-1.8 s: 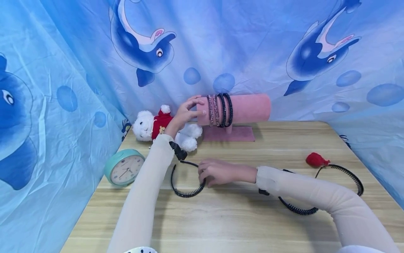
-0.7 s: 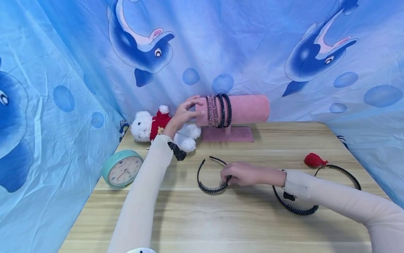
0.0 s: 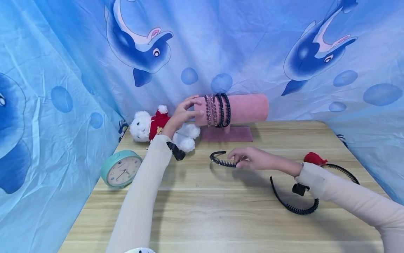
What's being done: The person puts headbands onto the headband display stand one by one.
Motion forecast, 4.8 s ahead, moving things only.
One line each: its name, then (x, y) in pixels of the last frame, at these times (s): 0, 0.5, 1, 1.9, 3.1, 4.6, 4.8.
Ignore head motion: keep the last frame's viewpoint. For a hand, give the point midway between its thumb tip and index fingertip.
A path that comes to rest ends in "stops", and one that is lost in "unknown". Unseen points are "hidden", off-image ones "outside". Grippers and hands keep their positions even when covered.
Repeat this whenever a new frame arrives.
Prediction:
black beaded headband: (223, 160) (239, 141) (253, 137) (284, 129) (273, 106) (267, 105) (267, 105)
right hand: (230, 165) (242, 143) (256, 133) (288, 121) (273, 101) (266, 100) (266, 100)

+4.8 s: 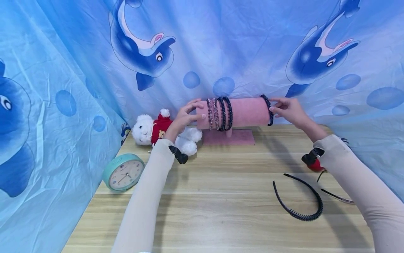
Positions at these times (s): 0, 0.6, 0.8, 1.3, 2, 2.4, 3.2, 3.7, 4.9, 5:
black beaded headband: (269, 108) (269, 109) (268, 109) (263, 109) (257, 110) (256, 110) (250, 111) (243, 112) (236, 111) (236, 111)
right hand: (268, 104) (267, 107) (266, 107) (262, 109) (255, 108) (254, 107) (247, 108) (239, 108) (232, 109) (231, 109)

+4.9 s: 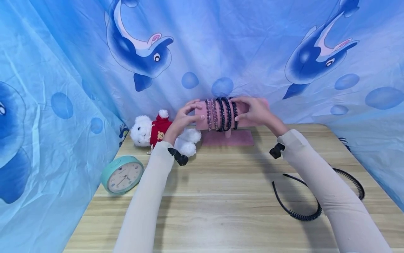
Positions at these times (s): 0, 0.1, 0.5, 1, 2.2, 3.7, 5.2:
black toothed headband: (299, 200) (299, 200) (299, 200) (299, 200) (299, 200) (293, 196) (271, 179)
right hand: (231, 110) (230, 109) (230, 109) (230, 109) (243, 124) (268, 190) (265, 161)

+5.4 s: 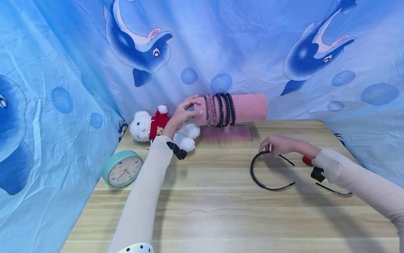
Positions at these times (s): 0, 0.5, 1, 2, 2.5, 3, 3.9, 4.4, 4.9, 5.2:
black toothed headband: (269, 171) (271, 165) (276, 147) (280, 128) (289, 121) (278, 108) (269, 106) stops
right hand: (264, 154) (269, 148) (282, 133) (295, 121) (299, 115) (286, 105) (270, 105) (267, 105) (267, 98) (267, 94)

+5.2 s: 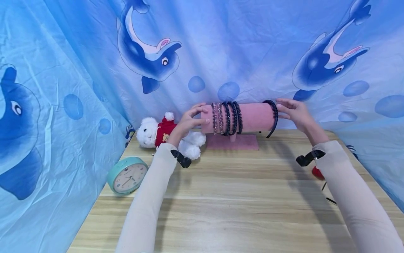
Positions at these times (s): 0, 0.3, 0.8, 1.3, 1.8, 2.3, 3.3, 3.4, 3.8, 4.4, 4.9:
black toothed headband: (275, 115) (274, 115) (271, 116) (266, 116) (261, 116) (260, 116) (252, 116) (251, 116) (249, 116) (247, 117) (244, 117)
right hand: (276, 102) (273, 102) (268, 106) (264, 108) (260, 110) (258, 110) (249, 113) (248, 114) unknown

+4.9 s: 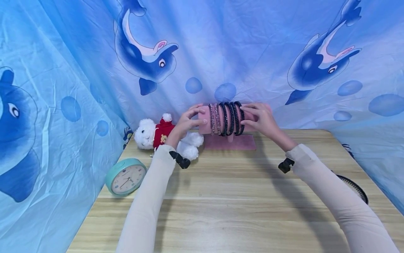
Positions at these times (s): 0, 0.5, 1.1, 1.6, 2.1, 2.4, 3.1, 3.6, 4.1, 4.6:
black toothed headband with decorated rim: (354, 187) (354, 187) (354, 187) (354, 187) (354, 187) (354, 187) (346, 192) (347, 191) (345, 186) (343, 181)
right hand: (239, 115) (245, 116) (278, 136) (315, 156) (333, 169) (336, 173) (337, 177) (340, 177) unknown

